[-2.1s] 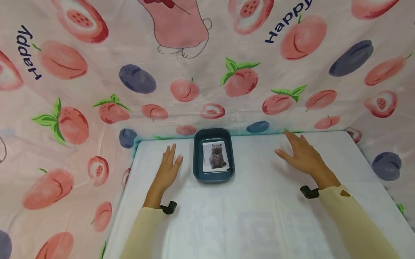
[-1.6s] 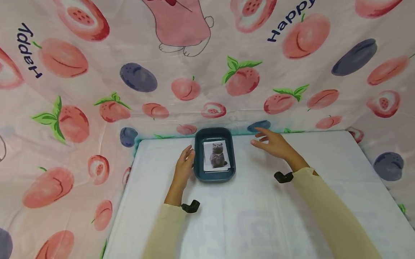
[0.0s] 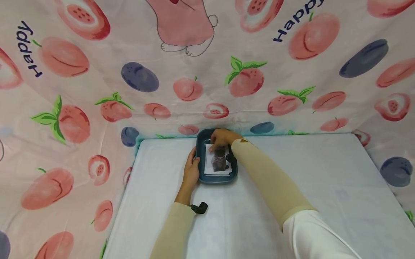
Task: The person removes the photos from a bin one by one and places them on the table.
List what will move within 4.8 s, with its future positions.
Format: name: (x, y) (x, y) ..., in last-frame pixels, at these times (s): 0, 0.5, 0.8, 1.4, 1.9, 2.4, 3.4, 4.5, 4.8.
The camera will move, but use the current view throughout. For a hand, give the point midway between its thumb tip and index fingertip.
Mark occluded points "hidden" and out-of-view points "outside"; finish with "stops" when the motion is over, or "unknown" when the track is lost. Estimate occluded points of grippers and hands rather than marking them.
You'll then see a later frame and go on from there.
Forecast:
dark gray cat photo: (219, 158) (218, 162) (219, 164) (218, 166) (215, 160) (236, 148) (251, 154) stops
right hand: (212, 148) (213, 152) (214, 153) (215, 154) (214, 147) (234, 134) (250, 141) (249, 145) (249, 145)

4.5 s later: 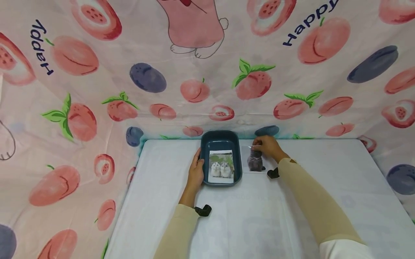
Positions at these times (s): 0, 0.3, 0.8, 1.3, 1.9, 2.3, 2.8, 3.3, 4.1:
two white hamsters photo: (221, 166) (221, 166) (221, 166) (221, 166) (220, 167) (220, 168) (219, 168) (221, 163) (250, 163)
right hand: (253, 148) (253, 147) (245, 139) (221, 145) (215, 155) (216, 156) (216, 157) (217, 150) (248, 147)

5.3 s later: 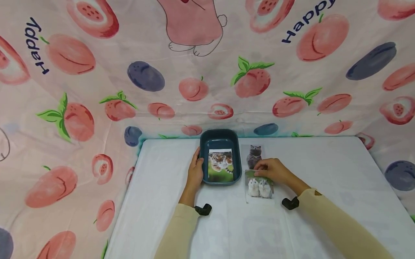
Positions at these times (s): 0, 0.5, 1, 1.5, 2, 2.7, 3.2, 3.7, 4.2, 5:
right hand: (255, 173) (254, 172) (252, 174) (252, 174) (252, 168) (225, 145) (213, 152) (214, 156) (216, 158) (216, 149)

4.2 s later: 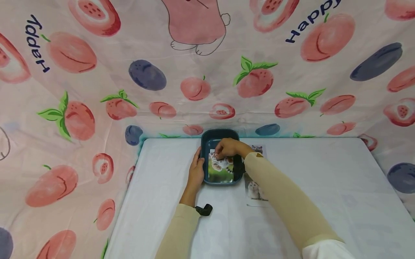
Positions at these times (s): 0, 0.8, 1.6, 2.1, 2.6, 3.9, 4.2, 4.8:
tiger cub photo: (220, 166) (221, 162) (252, 166) (277, 175) (290, 184) (289, 191) (289, 192) (285, 192)
right hand: (217, 158) (217, 149) (249, 151) (274, 159) (284, 169) (283, 175) (282, 175) (266, 156)

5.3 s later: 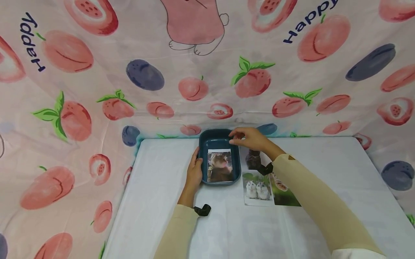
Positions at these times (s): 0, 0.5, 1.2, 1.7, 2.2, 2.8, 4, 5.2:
brown animal photo: (220, 166) (220, 166) (219, 167) (219, 166) (220, 162) (257, 152) (280, 155) (280, 158)
right hand: (231, 140) (214, 150) (215, 153) (215, 154) (219, 148) (257, 138) (276, 143) (276, 144)

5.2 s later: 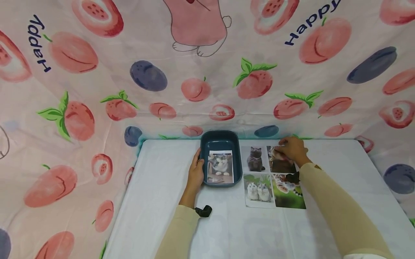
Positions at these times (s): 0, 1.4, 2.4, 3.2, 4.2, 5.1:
gray and white kitten photo: (220, 168) (220, 169) (219, 168) (242, 162) (318, 182) (320, 191)
right hand: (277, 145) (218, 154) (216, 157) (240, 147) (314, 166) (312, 176)

